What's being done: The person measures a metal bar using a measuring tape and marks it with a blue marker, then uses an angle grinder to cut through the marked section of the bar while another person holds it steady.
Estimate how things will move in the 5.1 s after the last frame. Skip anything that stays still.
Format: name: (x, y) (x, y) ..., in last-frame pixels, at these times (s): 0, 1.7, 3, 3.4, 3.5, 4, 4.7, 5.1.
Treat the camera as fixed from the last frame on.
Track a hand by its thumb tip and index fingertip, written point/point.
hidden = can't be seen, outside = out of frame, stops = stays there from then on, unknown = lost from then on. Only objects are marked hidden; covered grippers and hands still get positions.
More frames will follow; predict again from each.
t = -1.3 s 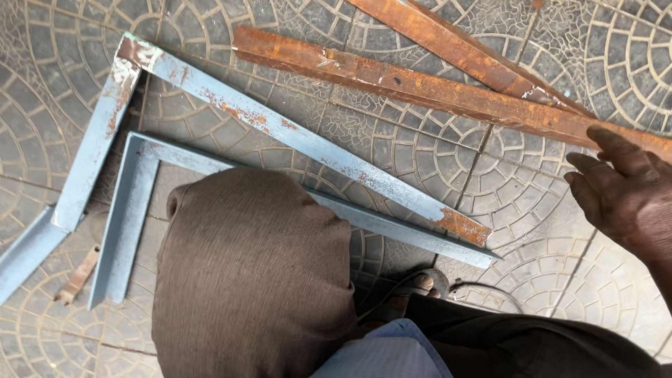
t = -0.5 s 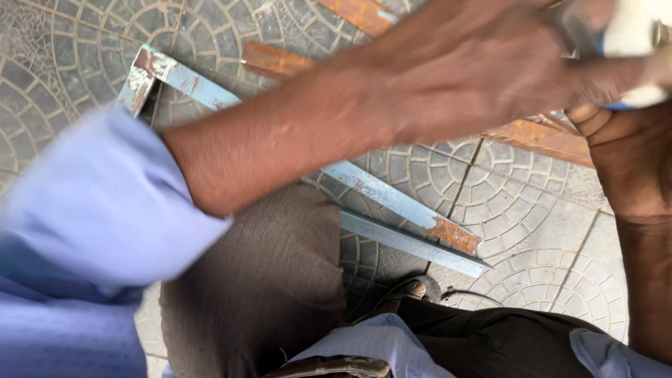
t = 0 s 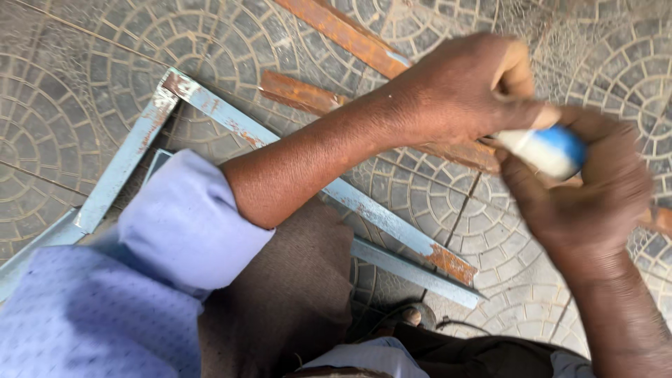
blue and white tape measure: (546, 151) (538, 322) (560, 254) (603, 268) (615, 263) outside outside (666, 251)
small blue marker: hidden hidden hidden hidden hidden (662, 249) outside outside
right hand: (504, 150)/(562, 115) (539, 330)/(527, 307) (545, 265)/(547, 249) (605, 278)/(599, 256) (614, 272)/(614, 250) (663, 265)/(669, 241) (665, 258)/outside (647, 249)/(667, 243)

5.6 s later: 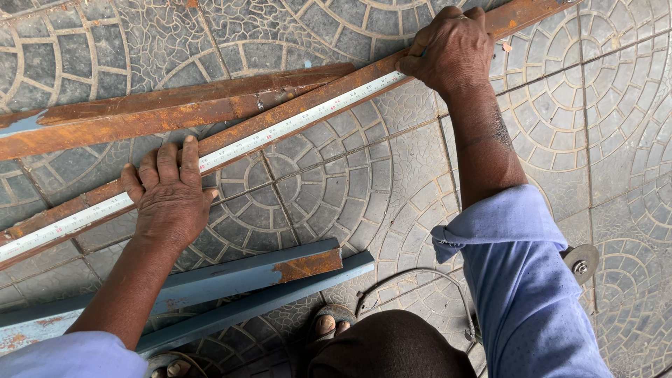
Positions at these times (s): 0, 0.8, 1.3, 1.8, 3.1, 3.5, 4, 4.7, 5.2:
blue and white tape measure: (410, 71) (411, 84) (396, 232) hidden hidden hidden hidden hidden hidden
teal angle grinder: (575, 269) (575, 269) (575, 269) (575, 269) outside (635, 159) (475, 144) (463, 122) (466, 118)
long rusty metal bar: (355, 81) (355, 81) (355, 81) (355, 81) (355, 81) (355, 81) (369, 82) (361, 87) (362, 87)
left hand: (213, 195)/(188, 141) (228, 193)/(195, 143) (226, 230)/(194, 144) (220, 195)/(191, 125) outside (366, 255)/(368, 209) (185, 177)/(180, 149) (193, 183)/(180, 152) (194, 184)/(181, 151)
right hand: (403, 72)/(415, 55) (410, 73)/(426, 54) (380, 225)/(405, 216) (456, 307)/(482, 296) outside (499, 345)/(539, 267) (448, 198)/(473, 158) (437, 168)/(462, 121) (441, 166)/(465, 118)

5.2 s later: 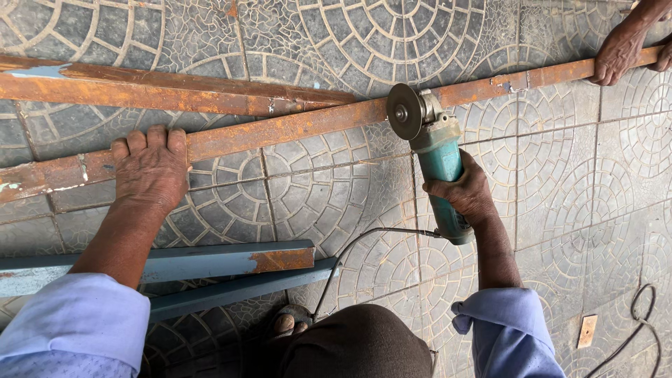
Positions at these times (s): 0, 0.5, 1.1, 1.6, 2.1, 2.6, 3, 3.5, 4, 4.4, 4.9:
teal angle grinder: (438, 158) (437, 160) (434, 154) (436, 165) (437, 168) (440, 170) (439, 170) (439, 172) (430, 170) (421, 166) (417, 164)
long rusty metal bar: (355, 114) (355, 115) (354, 118) (355, 119) (356, 122) (356, 125) (357, 127) (356, 126) (338, 125) stops
left hand: (181, 168)/(175, 131) (175, 165)/(174, 131) (172, 163)/(174, 132) (172, 162)/(174, 134) (179, 167)/(178, 136) (175, 167)/(178, 138) (175, 169)/(182, 138) (177, 168)/(179, 138) (165, 163)/(163, 138) (153, 158)/(156, 130) (150, 166)/(152, 138)
right hand: (426, 189)/(446, 155) (426, 189)/(443, 155) (422, 183)/(440, 151) (425, 192)/(443, 163) (427, 200)/(447, 168) (429, 202)/(450, 166) (428, 204)/(450, 168) (428, 205)/(450, 171) (424, 199)/(445, 162) (416, 199)/(432, 169) (413, 196)/(419, 168)

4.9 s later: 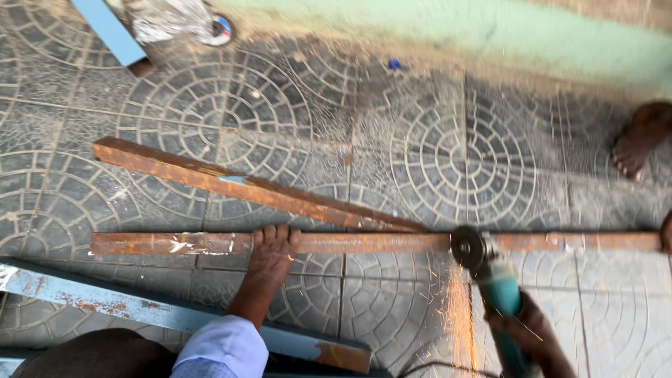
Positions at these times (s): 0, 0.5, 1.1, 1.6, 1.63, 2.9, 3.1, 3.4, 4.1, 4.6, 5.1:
teal angle grinder: (498, 290) (497, 291) (498, 284) (493, 278) (494, 278) (495, 282) (495, 279) (494, 275) (488, 278) stops
left hand: (288, 250)/(294, 232) (287, 248)/(293, 231) (285, 244)/(291, 224) (286, 241)/(287, 227) (286, 241)/(287, 227) (281, 246)/(283, 222) (282, 250)/(282, 223) (282, 252)/(283, 224) (340, 240)/(347, 223) stops
right hand: (493, 318)/(499, 293) (494, 318)/(516, 290) (491, 310)/(507, 281) (487, 308)/(508, 280) (487, 306)/(508, 279) (491, 310)/(509, 279) (488, 309)/(505, 280) (487, 306)/(502, 275) (480, 306)/(500, 279) stops

